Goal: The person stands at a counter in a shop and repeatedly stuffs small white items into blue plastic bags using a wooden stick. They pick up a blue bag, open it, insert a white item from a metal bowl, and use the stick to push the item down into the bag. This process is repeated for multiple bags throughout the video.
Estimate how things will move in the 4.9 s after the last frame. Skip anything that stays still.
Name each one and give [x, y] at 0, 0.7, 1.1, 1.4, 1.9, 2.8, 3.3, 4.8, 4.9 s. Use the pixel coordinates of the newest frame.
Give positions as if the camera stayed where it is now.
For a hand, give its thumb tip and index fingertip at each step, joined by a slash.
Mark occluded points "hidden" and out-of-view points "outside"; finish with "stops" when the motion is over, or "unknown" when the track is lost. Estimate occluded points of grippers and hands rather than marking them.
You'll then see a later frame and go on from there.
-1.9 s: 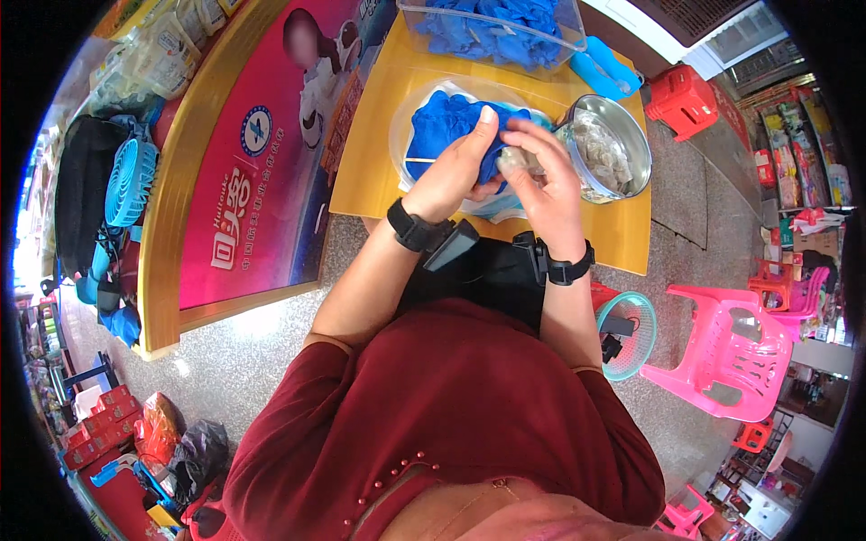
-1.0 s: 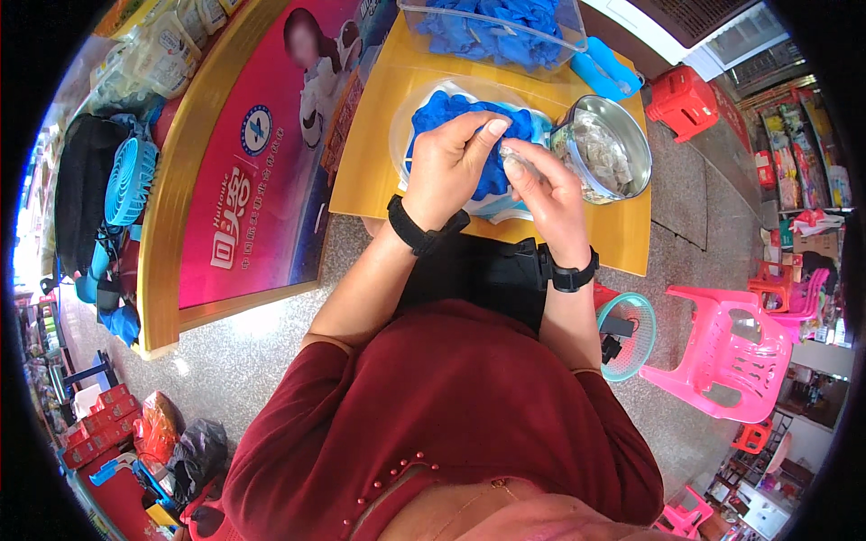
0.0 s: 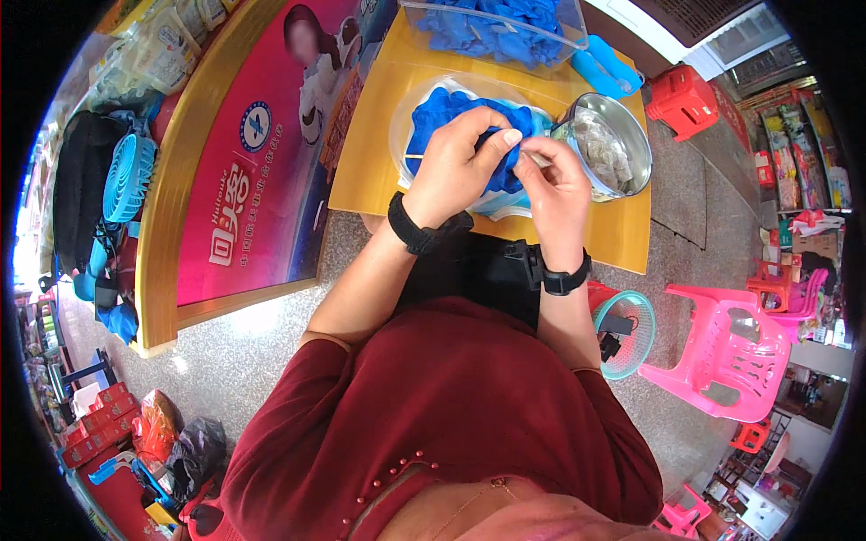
blue fabric pouch: [502, 157] [494, 158] [493, 159] [491, 157] [510, 149] [514, 141] [519, 149] [494, 158] [492, 156]
small whitish filled sachet: [529, 157] [510, 157] [506, 163] [503, 160] [529, 145] [515, 154] [528, 167] hidden hidden
left hand: [513, 136]/[505, 136] [502, 126]/[502, 128] [500, 125]/[502, 129] [501, 125]/[505, 129] [517, 134]/[518, 116] [518, 149]/[521, 125] [528, 166]/[528, 131] [491, 120]/[505, 113] [495, 119]/[507, 109]
right hand: [517, 159]/[528, 141] [512, 158]/[520, 148] [506, 164]/[508, 152] [506, 163]/[505, 148] [535, 143]/[532, 145] [526, 168]/[533, 166] [548, 149]/[543, 164] [477, 194]/[492, 150] [477, 186]/[490, 147]

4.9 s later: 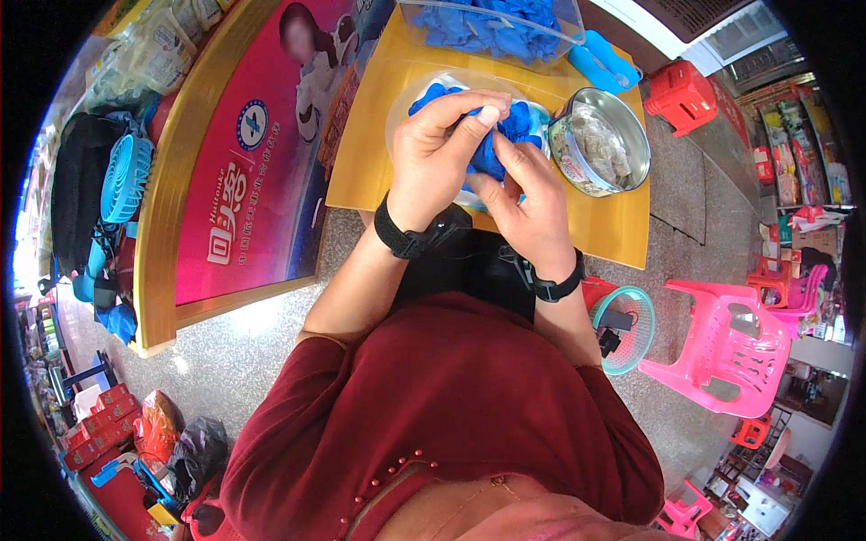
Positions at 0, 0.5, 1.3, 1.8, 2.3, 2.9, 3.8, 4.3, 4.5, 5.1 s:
blue fabric pouch: [489, 151] [487, 145] [516, 128] [498, 131] [494, 130] [495, 136] [504, 140] [499, 135] [488, 132] [466, 110]
left hand: [490, 114]/[503, 104] [490, 109]/[496, 116] [528, 147]/[519, 114] [482, 101]/[503, 111] [477, 100]/[504, 114] [481, 100]/[507, 111] [500, 124]/[499, 118] [502, 113]/[507, 113] [492, 113]/[498, 114] [459, 95]/[468, 94]
right hand: [474, 181]/[486, 142] [493, 183]/[504, 163] [575, 144]/[529, 134] [493, 174]/[493, 161] [487, 178]/[494, 145] [496, 170]/[505, 156] [518, 159]/[528, 148] [517, 135]/[517, 144] [501, 138]/[507, 144] [479, 103]/[481, 119]

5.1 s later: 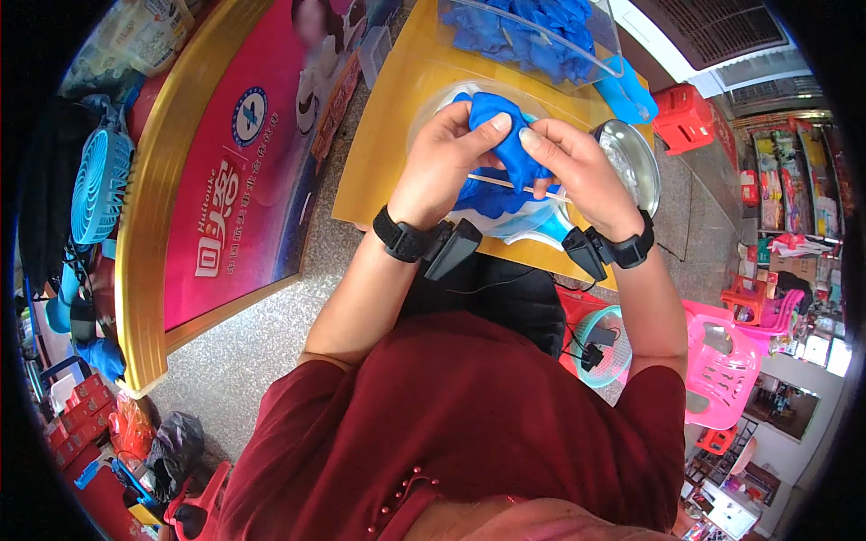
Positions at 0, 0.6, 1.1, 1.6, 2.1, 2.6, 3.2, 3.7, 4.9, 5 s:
blue fabric pouch: [507, 137] [500, 130] [569, 3] hidden hidden hidden hidden hidden hidden hidden
blue fabric pouch: hidden hidden hidden hidden [484, 121] [489, 119] [523, 128] [534, 161] [544, 185] [544, 183]
left hand: [504, 120]/[509, 118] [504, 126]/[501, 118] [453, 101]/[452, 91] [408, 85]/[418, 86] [423, 76]/[431, 78] [482, 108]/[487, 126] [516, 135]/[508, 117] [524, 154]/[522, 132] [525, 178]/[541, 151] [529, 176]/[541, 145]
right hand: [526, 135]/[518, 147] [509, 130]/[504, 136] outside [505, 90]/[508, 86] [494, 111]/[495, 108] [537, 153]/[523, 121] [540, 146]/[561, 118] [537, 169]/[540, 168] [548, 212]/[542, 208] [549, 206]/[541, 201]

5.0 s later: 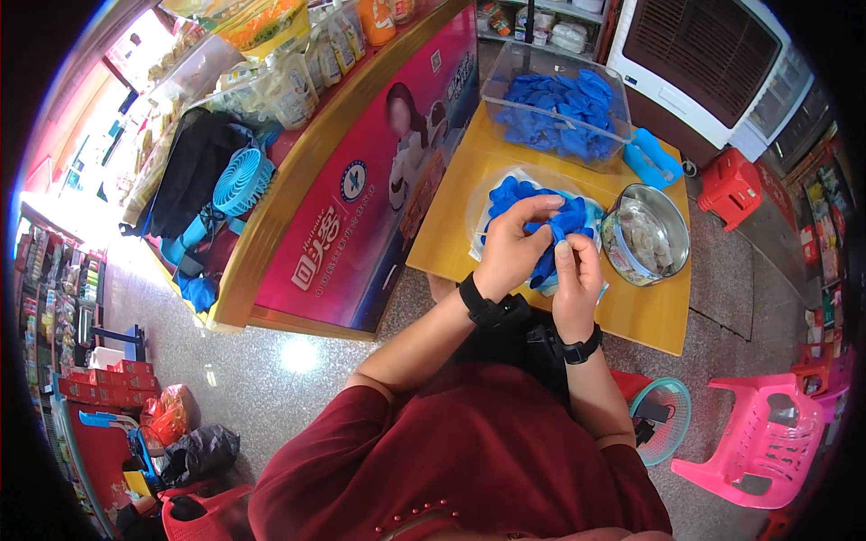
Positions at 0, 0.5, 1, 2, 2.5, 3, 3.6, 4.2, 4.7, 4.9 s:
blue fabric pouch: [560, 230] [554, 245] [557, 252] [561, 232] [556, 245] [551, 241] [579, 231] [526, 205] [498, 197] [506, 202]
thin wooden stick: [540, 247] [540, 247] [540, 247] [540, 247] [540, 247] [540, 247] [540, 247] [535, 252] [542, 218] [544, 226]
left hand: [551, 227]/[556, 201] [547, 227]/[563, 213] [570, 243]/[573, 218] [549, 229]/[551, 212] [547, 235]/[546, 207] [545, 221]/[555, 207] [548, 221]/[547, 200] [516, 196]/[521, 194] [478, 171]/[500, 175] [485, 178]/[507, 181]
right hand: [563, 246]/[559, 244] [566, 237]/[565, 238] [568, 248]/[569, 244] [561, 254]/[561, 246] [554, 254]/[552, 251] [567, 243]/[560, 246] [586, 243]/[591, 237] [556, 258]/[556, 253] [572, 253]/[574, 244] [567, 258]/[569, 249]

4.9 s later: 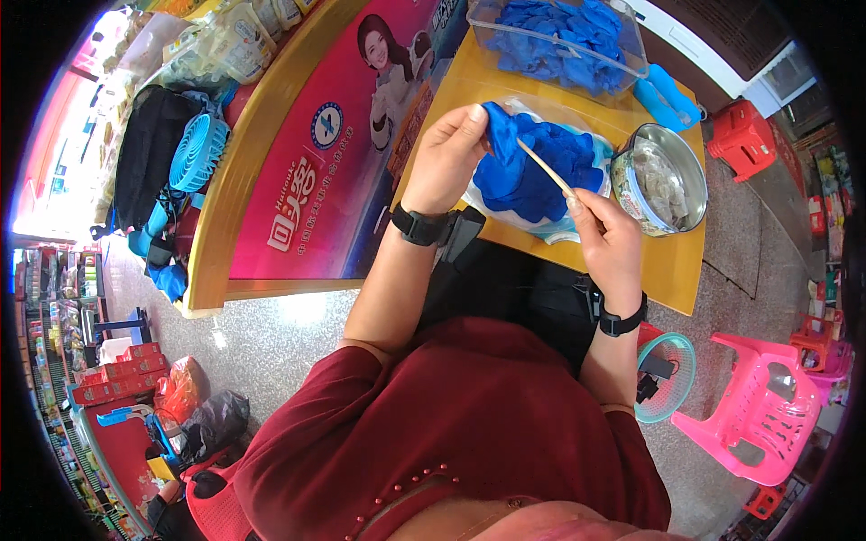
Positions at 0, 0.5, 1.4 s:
blue fabric pouch: [501, 139] [520, 132] [512, 149]
thin wooden stick: [547, 168] [548, 178] [538, 186]
left hand: [473, 112]/[501, 115] [524, 137]/[532, 156] [501, 126]/[533, 139]
right hand: [574, 205]/[575, 195] [552, 202]/[544, 197] [546, 208]/[540, 198]

